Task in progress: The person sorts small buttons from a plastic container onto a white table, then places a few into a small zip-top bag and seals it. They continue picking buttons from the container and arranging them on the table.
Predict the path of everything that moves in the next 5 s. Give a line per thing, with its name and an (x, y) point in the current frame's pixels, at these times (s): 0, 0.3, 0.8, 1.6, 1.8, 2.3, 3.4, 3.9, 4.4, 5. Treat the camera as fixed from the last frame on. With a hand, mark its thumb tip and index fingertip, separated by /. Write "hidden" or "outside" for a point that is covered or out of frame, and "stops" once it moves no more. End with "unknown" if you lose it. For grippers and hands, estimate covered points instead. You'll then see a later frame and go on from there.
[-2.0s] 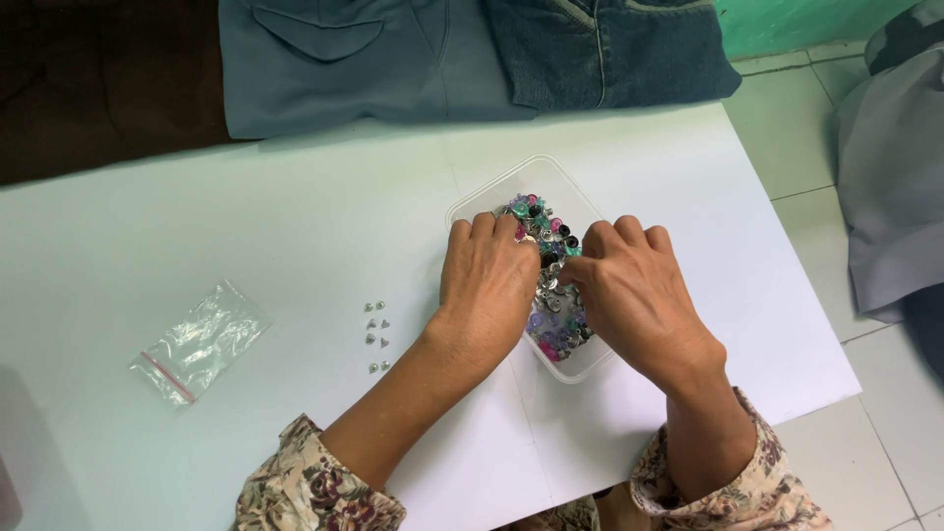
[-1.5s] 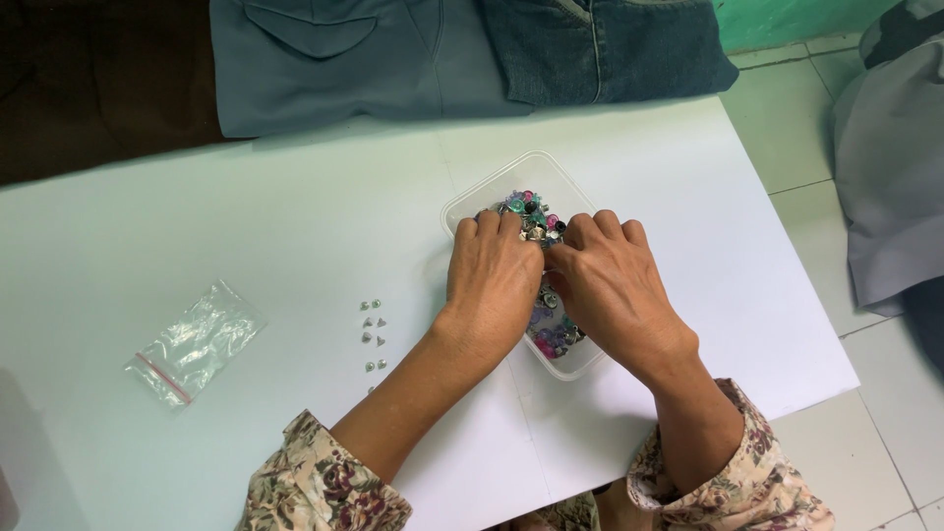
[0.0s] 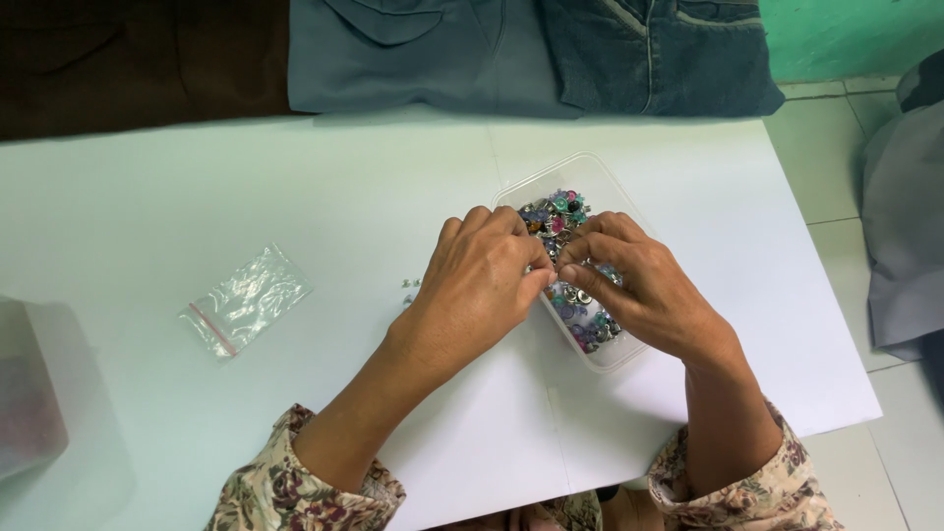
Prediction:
small silver button: (556, 276) (509, 325) (418, 412) (407, 403) (406, 401) (407, 399) hidden hidden hidden hidden
left hand: (542, 274)/(535, 276) (498, 329)/(490, 328) (413, 411)/(402, 412) (408, 400)/(383, 396) (405, 395)/(380, 399) (404, 398)/(378, 399) (552, 300)/(536, 287) (575, 332)/(568, 285) (552, 263)/(561, 261) (562, 277)/(564, 282)
right hand: (566, 268)/(555, 270) (520, 327)/(515, 311) (429, 411)/(420, 402) (421, 405)/(412, 389) (420, 404)/(413, 391) (423, 403)/(414, 391) (622, 259)/(612, 246) (603, 329)/(609, 290) (625, 300)/(621, 286) (608, 319)/(606, 306)

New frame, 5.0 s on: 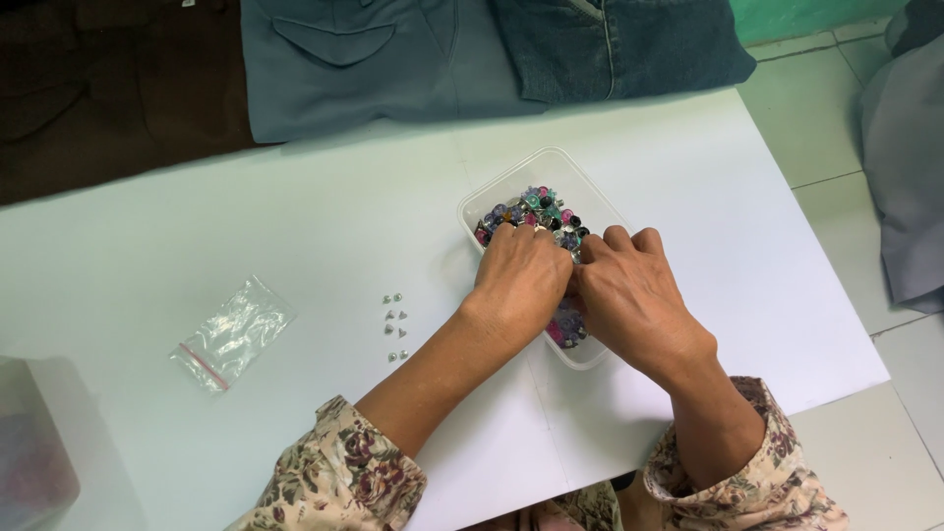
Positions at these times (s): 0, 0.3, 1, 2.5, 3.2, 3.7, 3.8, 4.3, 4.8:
left hand: (541, 273)/(544, 277) (525, 248)/(542, 263) (409, 389)/(402, 398) (532, 266)/(539, 267) (530, 259)/(532, 256) (516, 252)/(520, 256) (506, 261)/(505, 259) (417, 363)/(410, 357) (415, 366)/(411, 359)
right hand: (588, 309)/(586, 297) (563, 267)/(573, 261) (430, 389)/(428, 378) (576, 286)/(573, 275) (563, 281)/(572, 271) (559, 269)/(569, 259) (545, 265)/(551, 255) (433, 373)/(426, 371) (430, 365)/(423, 360)

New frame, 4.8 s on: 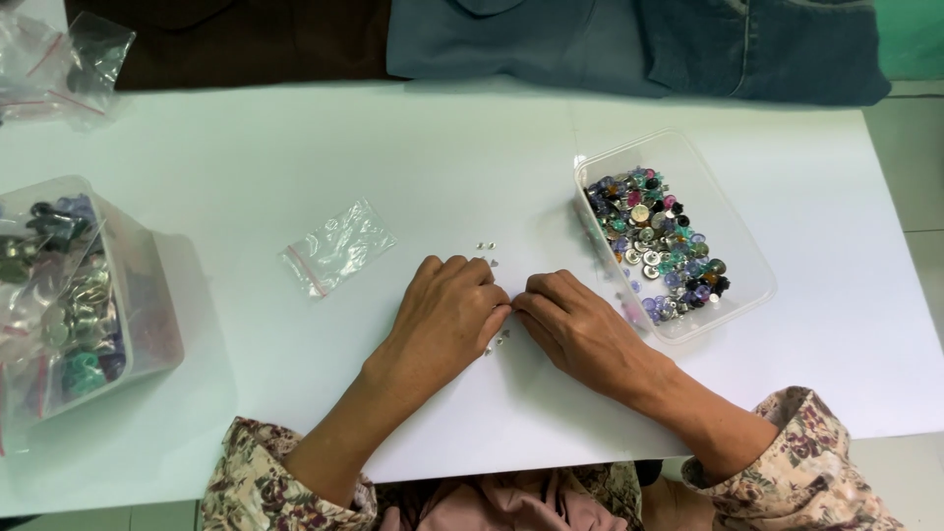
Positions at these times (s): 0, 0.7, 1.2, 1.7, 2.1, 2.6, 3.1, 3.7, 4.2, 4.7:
left hand: (505, 310)/(500, 303) (643, 239)/(642, 239) (628, 234)/(629, 236) (623, 230)/(626, 230) (634, 230)/(642, 232) (643, 220)/(641, 231) (652, 219)/(655, 222) (492, 290)/(491, 283) (522, 282)/(525, 274) (654, 308)/(653, 306)
right hand: (522, 311)/(517, 304) (680, 246)/(674, 238) (660, 240)/(670, 245) (667, 241)/(671, 249) (680, 239)/(683, 243) (692, 243)/(691, 240) (690, 235)/(687, 227) (522, 295)/(528, 302) (559, 292)/(558, 288) (744, 280)/(732, 292)

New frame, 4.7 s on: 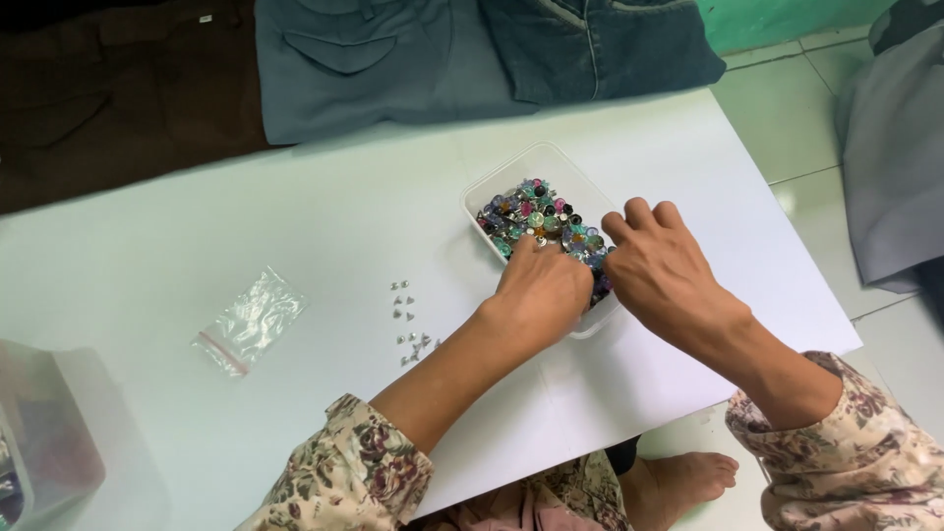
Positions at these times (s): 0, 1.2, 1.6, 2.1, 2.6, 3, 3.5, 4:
small silver button: hidden hidden hidden hidden hidden (576, 266) (444, 330) (422, 327)
left hand: (568, 309)/(566, 307) (530, 255)/(541, 269) (556, 295)/(563, 309) (551, 280)/(558, 285) (553, 268)/(560, 285) (580, 280)/(561, 277) (448, 338)/(440, 339) (400, 326)/(396, 330)
right hand: (635, 265)/(629, 278) (658, 246)/(639, 269) (620, 260)/(619, 286) (623, 257)/(623, 286) (594, 257)/(620, 270) (585, 267)/(579, 259) (451, 321)/(447, 317) (427, 323)/(430, 316)

